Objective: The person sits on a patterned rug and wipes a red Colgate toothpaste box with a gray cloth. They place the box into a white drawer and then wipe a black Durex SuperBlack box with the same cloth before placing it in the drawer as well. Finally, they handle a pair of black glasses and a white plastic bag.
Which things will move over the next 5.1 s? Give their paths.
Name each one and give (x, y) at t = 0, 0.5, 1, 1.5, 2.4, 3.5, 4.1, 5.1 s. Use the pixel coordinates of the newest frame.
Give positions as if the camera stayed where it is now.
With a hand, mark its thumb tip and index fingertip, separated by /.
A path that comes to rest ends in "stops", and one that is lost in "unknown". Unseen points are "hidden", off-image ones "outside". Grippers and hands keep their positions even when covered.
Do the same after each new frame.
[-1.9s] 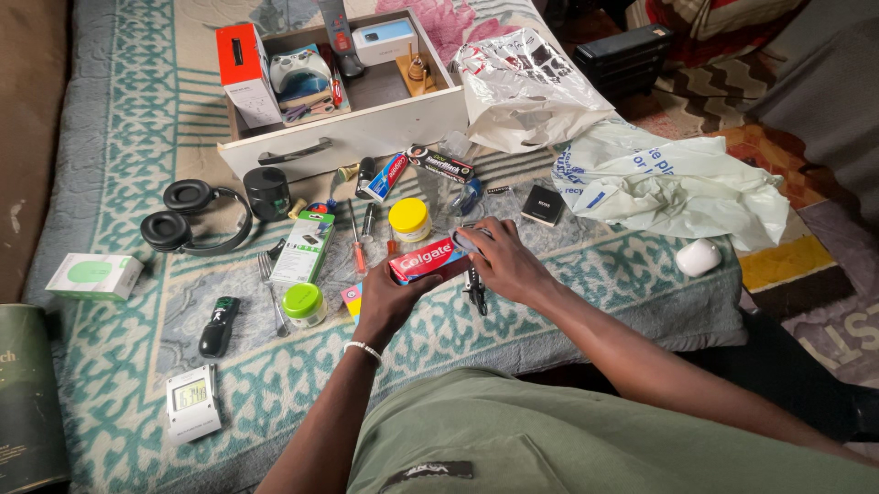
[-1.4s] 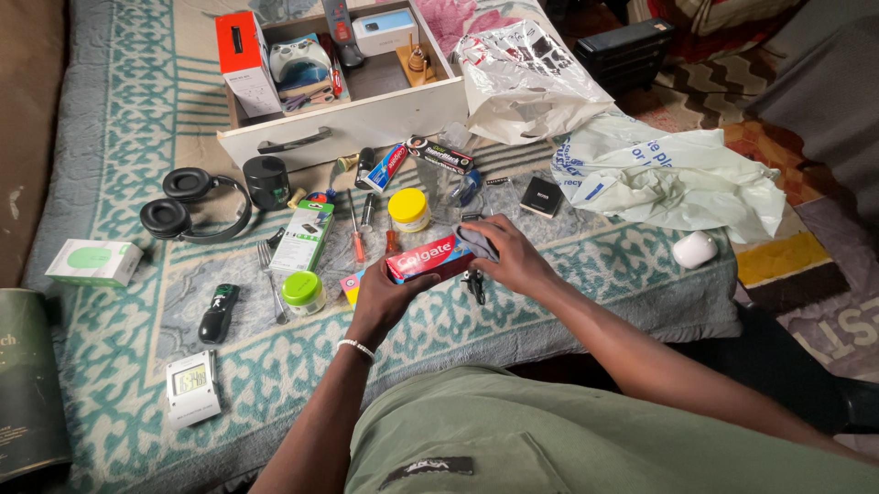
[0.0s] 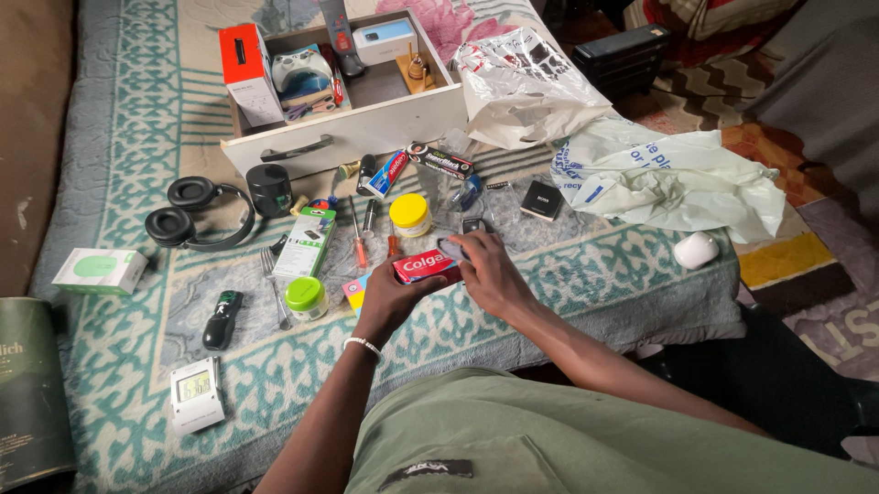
red Colgate toothpaste box: (433, 265) (430, 264) (433, 262) (435, 256) (438, 262) (447, 253) (436, 235) (403, 253)
gray cloth: (452, 248) (444, 245) (449, 246) (467, 237) (449, 240) (413, 257) (402, 259) (413, 242)
left hand: (442, 282)/(421, 270) (441, 281)/(419, 268) (443, 280)/(421, 268) (439, 278)/(416, 264) (449, 279)/(426, 265) (439, 273)/(427, 260) (428, 266)/(411, 250) (418, 268)/(399, 257)
right hand: (465, 265)/(452, 237) (451, 252)/(448, 237) (460, 249)/(445, 232) (466, 254)/(462, 229) (453, 252)/(449, 233) (425, 276)/(416, 254) (428, 272)/(407, 259) (440, 250)/(412, 244)

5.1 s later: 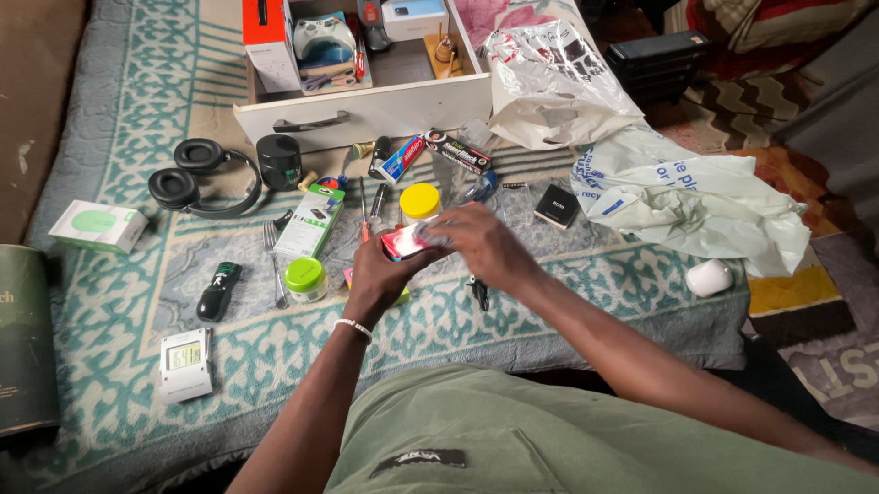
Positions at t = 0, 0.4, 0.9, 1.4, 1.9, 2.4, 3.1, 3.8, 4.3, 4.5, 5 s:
red Colgate toothpaste box: (419, 239) (432, 242) (426, 225) (437, 228) (436, 230) (451, 234) (456, 247) (454, 254) (452, 254) (450, 251) (439, 246)
gray cloth: (431, 229) (440, 228) (466, 218) (479, 197) (473, 209) (515, 244) (514, 259) (510, 264) (510, 261) (518, 223) (460, 233)
left hand: (433, 256)/(414, 242) (438, 262)/(417, 244) (423, 249)/(401, 238) (436, 253)/(413, 241) (434, 255)/(413, 242) (432, 242)/(434, 249) (449, 279)/(424, 245) (454, 281)/(413, 225) (450, 277)/(430, 251) (447, 270)/(426, 252) (442, 258)/(432, 255)
right hand: (458, 241)/(429, 231) (458, 230)/(433, 223) (478, 229)/(462, 215) (491, 208)/(475, 191) (495, 217)/(476, 199) (507, 211)/(500, 208) (503, 224)/(504, 242) (501, 227)/(504, 253) (500, 230)/(504, 251) (511, 219)/(517, 214) (480, 239)/(455, 222)

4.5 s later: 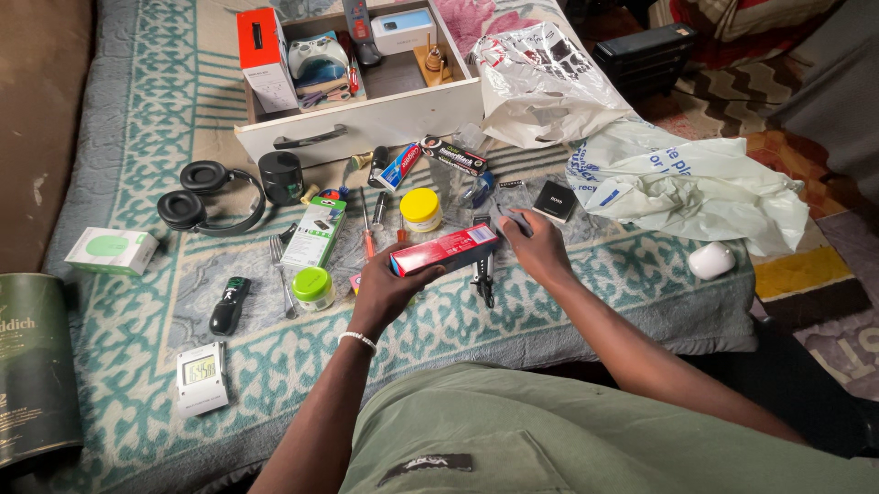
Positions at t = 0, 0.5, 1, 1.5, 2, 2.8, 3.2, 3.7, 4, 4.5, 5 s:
red Colgate toothpaste box: (445, 252) (435, 249) (431, 244) (421, 243) (441, 247) (433, 253) (432, 254) (430, 256) (436, 256) stops
gray cloth: (511, 222) (453, 234) (459, 223) (453, 218) (511, 220) (445, 238) (447, 242) (441, 250) (450, 242) (457, 236) (451, 233)
left hand: (442, 271)/(422, 256) (438, 260)/(428, 259) (429, 260)/(413, 257) (423, 260)/(402, 254) (433, 273)/(422, 259) (439, 272)/(428, 264) (437, 271)/(427, 260) (441, 271)/(431, 267) (443, 275)/(431, 269) (444, 272)/(432, 268) (442, 266)/(431, 263)
right hand: (503, 219)/(509, 214) (473, 239)/(447, 224) (473, 233)/(448, 214) (465, 234)/(447, 215) (498, 216)/(499, 212) (472, 248)/(453, 229) (468, 248)/(448, 230) (461, 260)/(439, 239) (466, 253)/(445, 234) (474, 244)/(450, 228) (468, 240)/(443, 224)

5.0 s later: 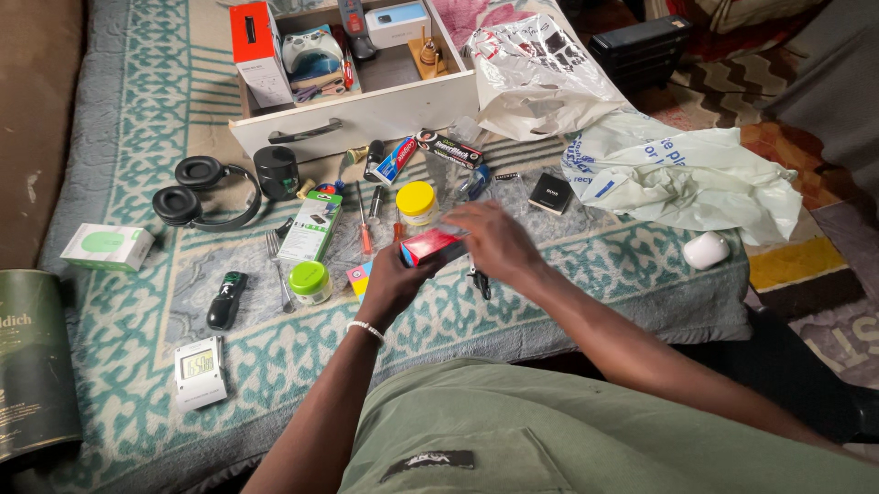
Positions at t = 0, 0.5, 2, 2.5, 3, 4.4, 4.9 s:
red Colgate toothpaste box: (437, 246) (440, 234) (448, 249) (441, 245) (446, 250) (460, 227) (454, 204)
gray cloth: (449, 226) (496, 210) (492, 214) (461, 228) (489, 226) (533, 202) (438, 214)
left hand: (440, 261)/(430, 258) (429, 260)/(420, 255) (439, 270)/(419, 245) (440, 265)/(420, 245) (440, 273)/(422, 253) (439, 252)/(431, 232) (443, 240)/(419, 205)
right hand: (467, 234)/(441, 217) (502, 220)/(490, 200) (495, 227)/(488, 209) (479, 231)/(453, 217) (505, 237)/(488, 219) (526, 208)/(525, 205) (467, 226)/(437, 202)

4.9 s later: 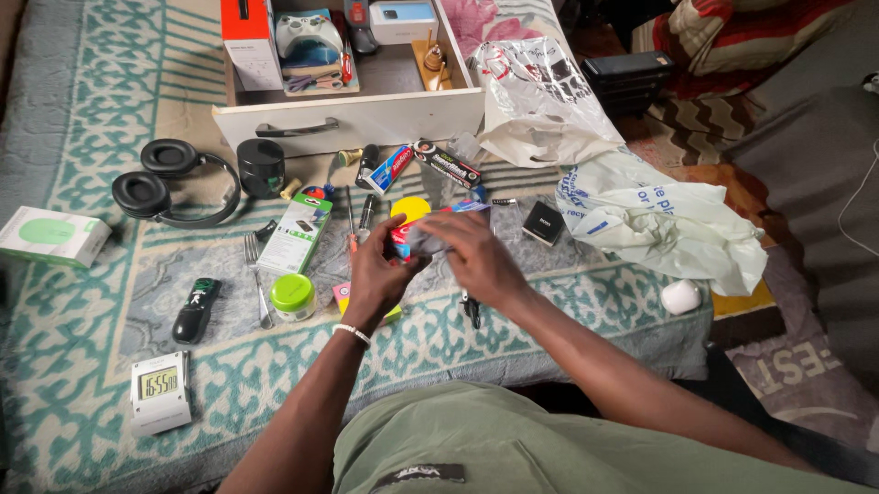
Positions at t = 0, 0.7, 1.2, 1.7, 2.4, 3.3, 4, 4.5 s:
red Colgate toothpaste box: (439, 225) (435, 211) (446, 212) (468, 199) (463, 206) (460, 199) (447, 138) (433, 83)
gray cloth: (424, 239) (472, 195) (468, 201) (505, 196) (509, 231) (517, 201) (492, 198) (471, 129)
left hand: (426, 263)/(402, 222) (423, 244)/(400, 193) (434, 244)/(403, 191) (440, 238)/(421, 194) (438, 238)/(425, 214) (431, 232)/(421, 198) (435, 170)/(422, 183) (442, 112)/(444, 132)
right hand: (454, 254)/(425, 226) (481, 205)/(473, 182) (479, 207)/(458, 191) (513, 206)/(504, 192) (505, 196)/(504, 204) (514, 197)/(512, 192) (493, 162)/(490, 169) (446, 131)/(466, 124)

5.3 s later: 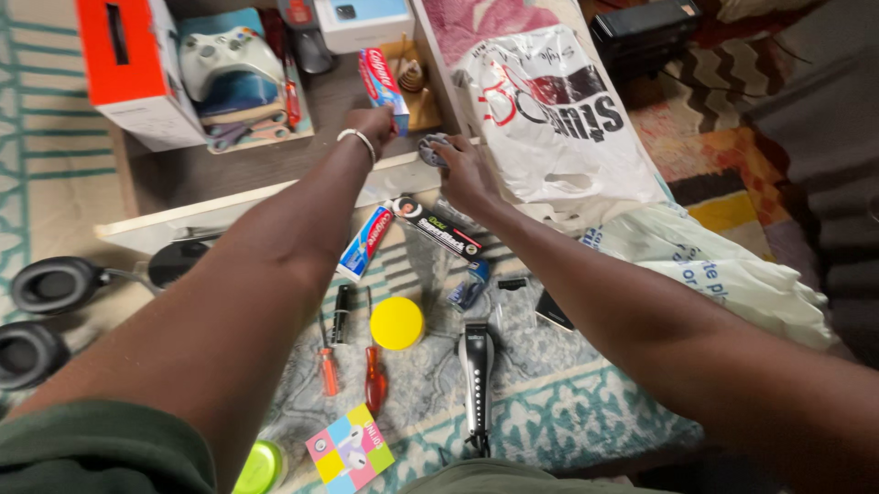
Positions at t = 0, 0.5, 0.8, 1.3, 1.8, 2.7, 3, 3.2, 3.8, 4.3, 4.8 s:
gray cloth: (435, 148) (435, 156) (436, 158) (433, 154) (463, 223) (440, 406) (481, 406) (503, 393) (536, 383) (570, 359) (582, 386)
left hand: (391, 104)/(391, 116) (393, 114)/(391, 118) (392, 112)/(378, 105) (359, 161)/(345, 163) (326, 240)/(306, 230) (420, 396)/(423, 385) (463, 411)/(467, 402) (487, 405)/(492, 395) (516, 377)/(519, 370) (460, 294)/(467, 292) (420, 222)/(424, 221)
right hand: (445, 171)/(431, 145) (447, 177)/(431, 151) (448, 179)/(432, 153) (445, 174)/(432, 149) (483, 220)/(474, 213) (460, 417)/(455, 392) (510, 377)/(499, 368) (533, 371)/(530, 349) (561, 396)/(547, 365) (587, 353)/(587, 325) (596, 376)/(589, 353)

